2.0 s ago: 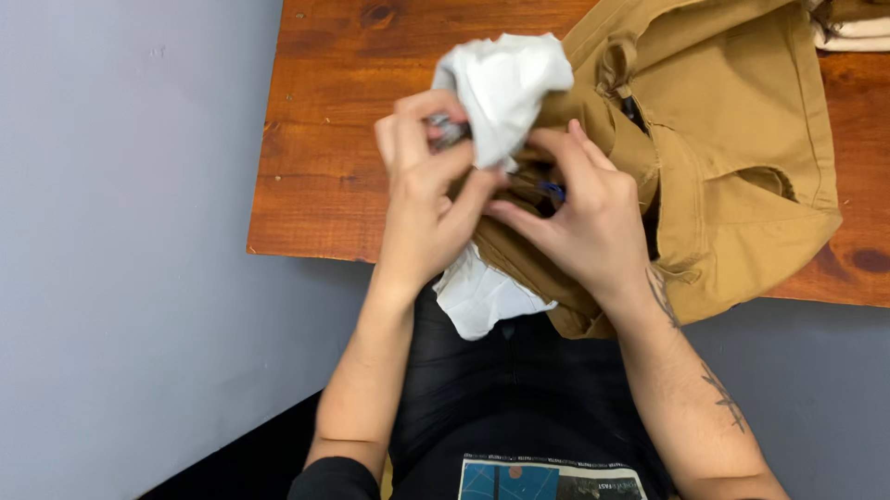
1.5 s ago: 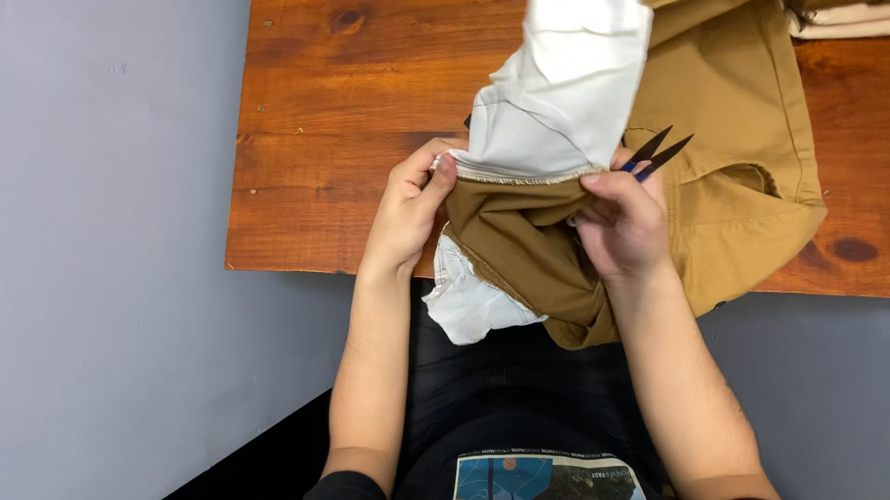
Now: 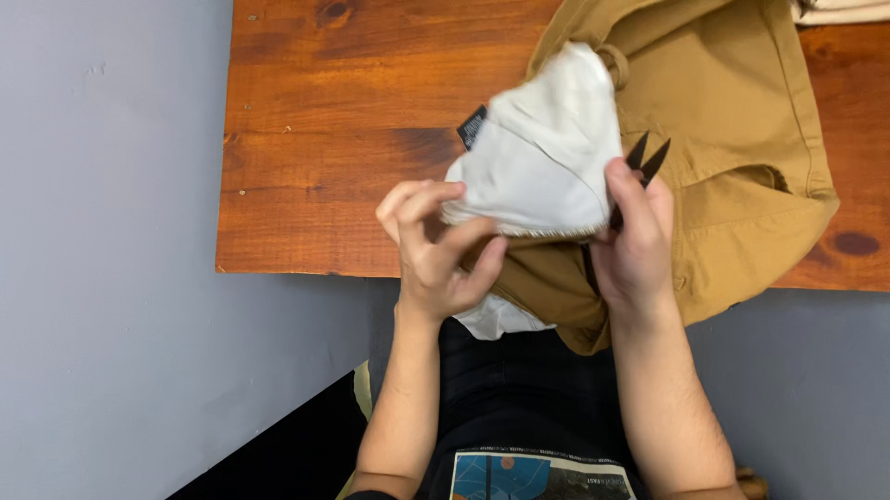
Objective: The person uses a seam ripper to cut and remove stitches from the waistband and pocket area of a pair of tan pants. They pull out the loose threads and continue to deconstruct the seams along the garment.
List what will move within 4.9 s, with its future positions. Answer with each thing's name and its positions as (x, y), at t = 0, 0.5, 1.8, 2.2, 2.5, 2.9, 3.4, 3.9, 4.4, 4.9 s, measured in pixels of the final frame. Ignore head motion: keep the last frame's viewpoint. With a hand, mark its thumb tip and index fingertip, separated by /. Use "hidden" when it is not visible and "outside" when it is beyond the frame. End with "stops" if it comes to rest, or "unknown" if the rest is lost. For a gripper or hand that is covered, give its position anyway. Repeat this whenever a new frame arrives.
tan pants with white pocket linings: (667, 160) (663, 156) (673, 138) (669, 130) (670, 130) (672, 140) (671, 137) (670, 145) stops
blue-handled thread snips: (638, 174) (663, 236) (728, 188) (728, 171) (728, 172) (767, 186) (772, 283) (651, 287) (616, 325) (635, 341)
left hand: (510, 238)/(498, 225) (526, 236)/(511, 206) (509, 221)/(535, 220) (536, 291)/(546, 203) (553, 298)/(540, 196) (551, 293)/(532, 186) (552, 258)/(559, 246) (542, 255)/(547, 258) (520, 259)/(524, 254) (522, 270)/(524, 269)
right hand: (619, 167)/(601, 184) (590, 235)/(614, 232) (679, 154)/(663, 168) (677, 147)/(669, 162) (670, 140)/(666, 156) (709, 153)/(710, 155) (689, 225)/(701, 228) (607, 256)/(601, 259) (562, 294)/(579, 273) (566, 308)/(584, 291)

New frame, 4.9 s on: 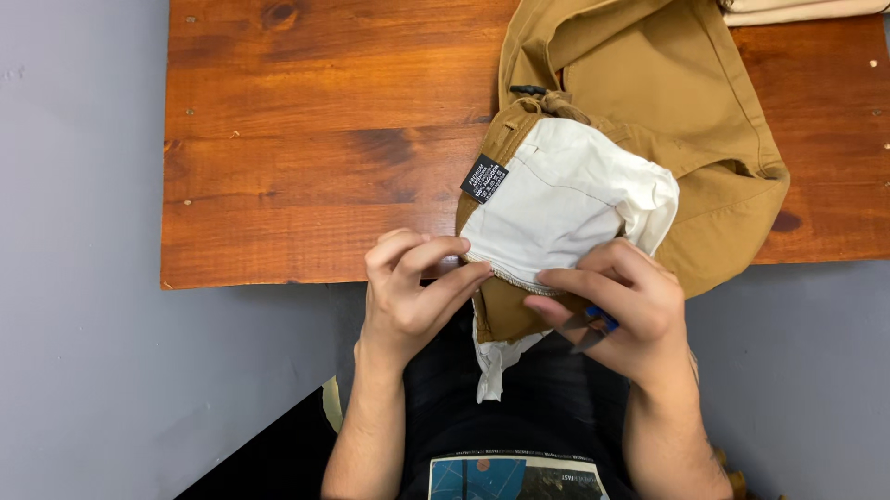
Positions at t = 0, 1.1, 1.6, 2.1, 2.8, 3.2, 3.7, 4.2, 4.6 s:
tan pants with white pocket linings: (612, 139) (607, 143) (608, 153) (612, 154) (601, 155) (596, 144) (592, 147) (589, 147) (542, 149)
blue-handled thread snips: (595, 324) (540, 289) (540, 278) (538, 280) (580, 355) (560, 285) (589, 247) (584, 255) (636, 209)
left hand: (485, 263)/(486, 262) (483, 266)/(488, 268) (488, 270)/(492, 274) (488, 271)/(494, 277) (398, 227)/(402, 231) (455, 238)/(462, 190) (484, 216)/(471, 176) (425, 203)/(395, 162) (331, 97)/(296, 93)
right hand: (529, 297)/(545, 280) (538, 301)/(575, 306) (537, 288)/(559, 289) (539, 287)/(554, 295) (567, 381)/(565, 333) (529, 275)/(544, 291) (563, 246)/(565, 265) (529, 250)/(528, 211) (611, 179)/(607, 207)

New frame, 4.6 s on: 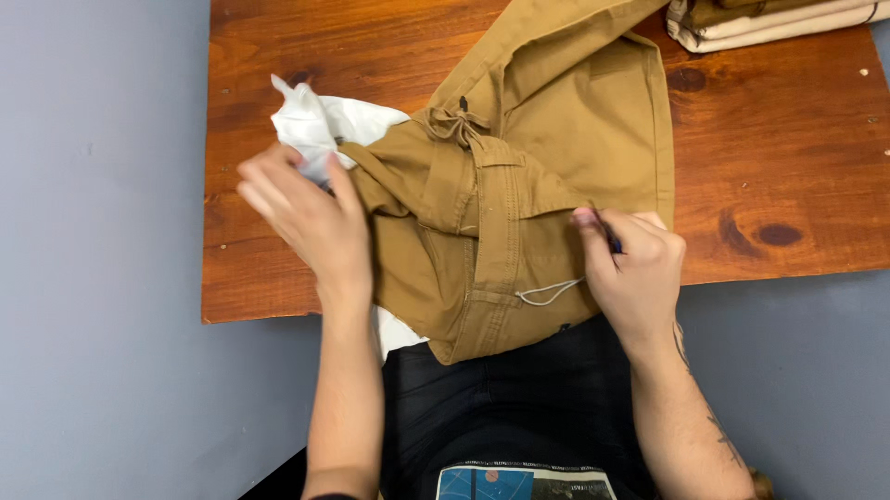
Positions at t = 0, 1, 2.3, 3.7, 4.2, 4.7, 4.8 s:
tan pants with white pocket linings: (515, 187) (524, 186) (537, 167) (553, 183) (557, 183) (541, 181) (538, 180)
blue-handled thread snips: (609, 236) (569, 265) (514, 204) (559, 272) (511, 214) (495, 206) (497, 207)
left hand: (330, 156)/(300, 157) (487, 249)/(463, 196) (458, 141)/(452, 140) (498, 201)/(478, 197) (501, 189)/(488, 176) (491, 174)/(476, 174) (500, 176)/(477, 170)
right hand: (583, 210)/(582, 235) (536, 256)/(564, 268) (495, 206)/(485, 197) (571, 284)/(556, 282) (516, 230)/(522, 243) (492, 219)/(511, 237) (493, 218)/(510, 235)

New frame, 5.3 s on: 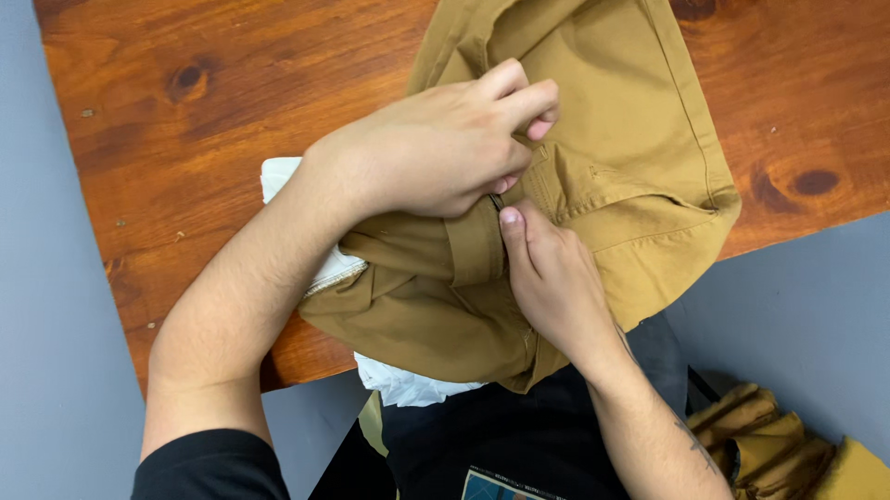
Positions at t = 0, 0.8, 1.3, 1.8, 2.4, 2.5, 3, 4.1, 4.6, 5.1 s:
tan pants with white pocket linings: (563, 174) (542, 170) (537, 172) (535, 185) (557, 168) (537, 182) stops
blue-handled thread snips: (499, 206) (503, 204) (502, 201) (582, 229) (500, 240) (495, 242) (478, 259) (470, 266) stops
left hand: (510, 169)/(484, 174) (504, 161)/(485, 170) (478, 230)/(488, 189) (501, 202)/(480, 191) (474, 212)/(462, 217) (469, 228)/(462, 231) (460, 259)/(458, 254) (450, 264)/(449, 261) (459, 267)/(455, 268) (448, 269)/(447, 264)
right hand: (510, 212)/(520, 245) (515, 194)/(508, 241) (513, 211)/(534, 246) (607, 232)/(582, 272) (521, 226)/(509, 289) (517, 227)/(509, 289) (502, 259)/(498, 306) (487, 263)/(493, 308) (493, 259)/(486, 311) (492, 269)/(489, 313)

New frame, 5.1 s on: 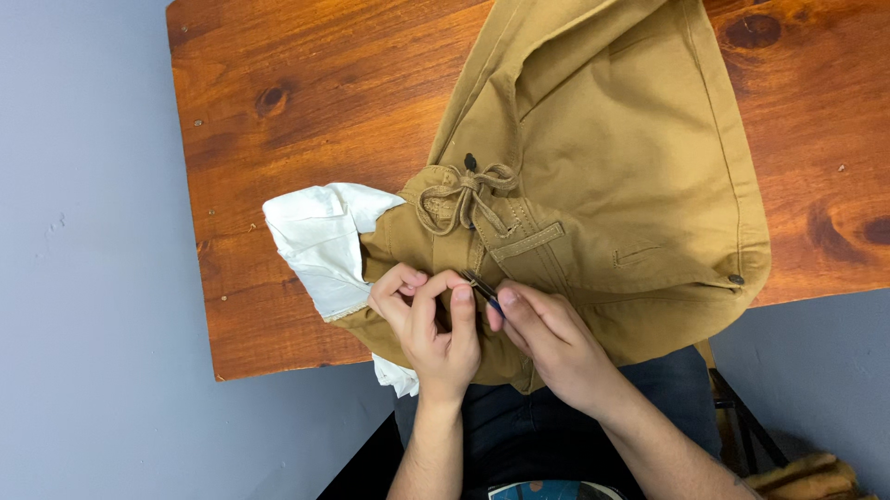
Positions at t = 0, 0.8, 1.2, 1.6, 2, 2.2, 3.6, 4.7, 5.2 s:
blue-handled thread snips: (485, 292) (487, 291) (578, 307) (635, 296) (629, 317) (621, 323) (536, 313) (596, 327) (582, 353)
left hand: (460, 287)/(464, 281) (459, 290)/(466, 285) (327, 371)/(348, 375) (333, 407)/(307, 387) (493, 297)/(502, 300) (505, 313)/(498, 317) (498, 328)/(494, 329) (386, 413)/(403, 407) (503, 343)/(466, 326)
right hand: (503, 291)/(499, 333) (502, 291)/(503, 332) (593, 295)/(562, 333) (660, 278)/(608, 312) (662, 312)/(616, 349) (645, 321)/(614, 357) (522, 311)/(544, 335) (551, 329)/(589, 361) (599, 347)/(594, 383)

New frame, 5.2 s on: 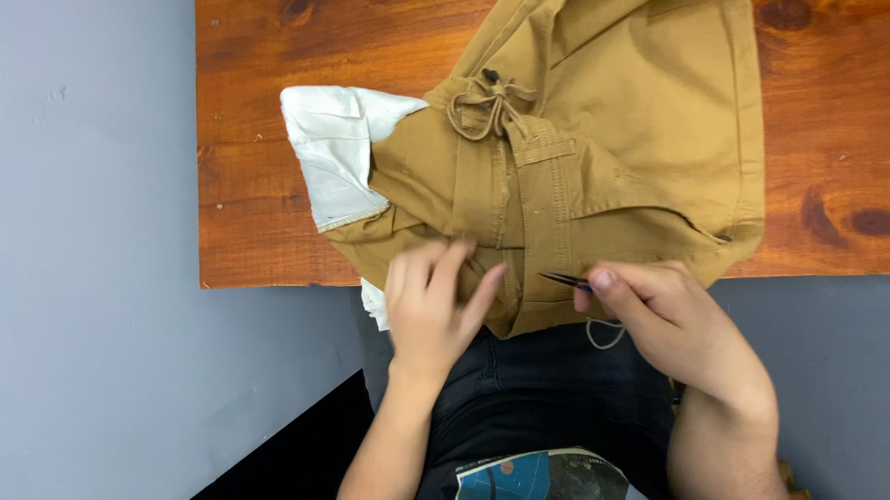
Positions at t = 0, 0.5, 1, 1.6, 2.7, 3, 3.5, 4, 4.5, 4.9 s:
blue-handled thread snips: (576, 282) (585, 221) (591, 226) (538, 229) (540, 212) (534, 210) (535, 208) (534, 208) (526, 205) (527, 203)
left hand: (501, 266)/(468, 244) (494, 209)/(481, 210) (503, 191)/(491, 200) (482, 199)/(476, 207) (497, 193)/(489, 200) (489, 180)/(478, 186) (524, 206)/(507, 190) (500, 197)/(489, 199) (485, 203)/(476, 210) (486, 202)/(481, 207)
right hand: (595, 274)/(581, 314) (592, 212)/(557, 240) (614, 226)/(573, 265) (556, 218)/(542, 266) (547, 226)/(552, 202) (544, 224)/(546, 201) (542, 221)/(547, 199) (540, 223)/(547, 198) (537, 216)/(537, 197) (538, 213)/(537, 198)

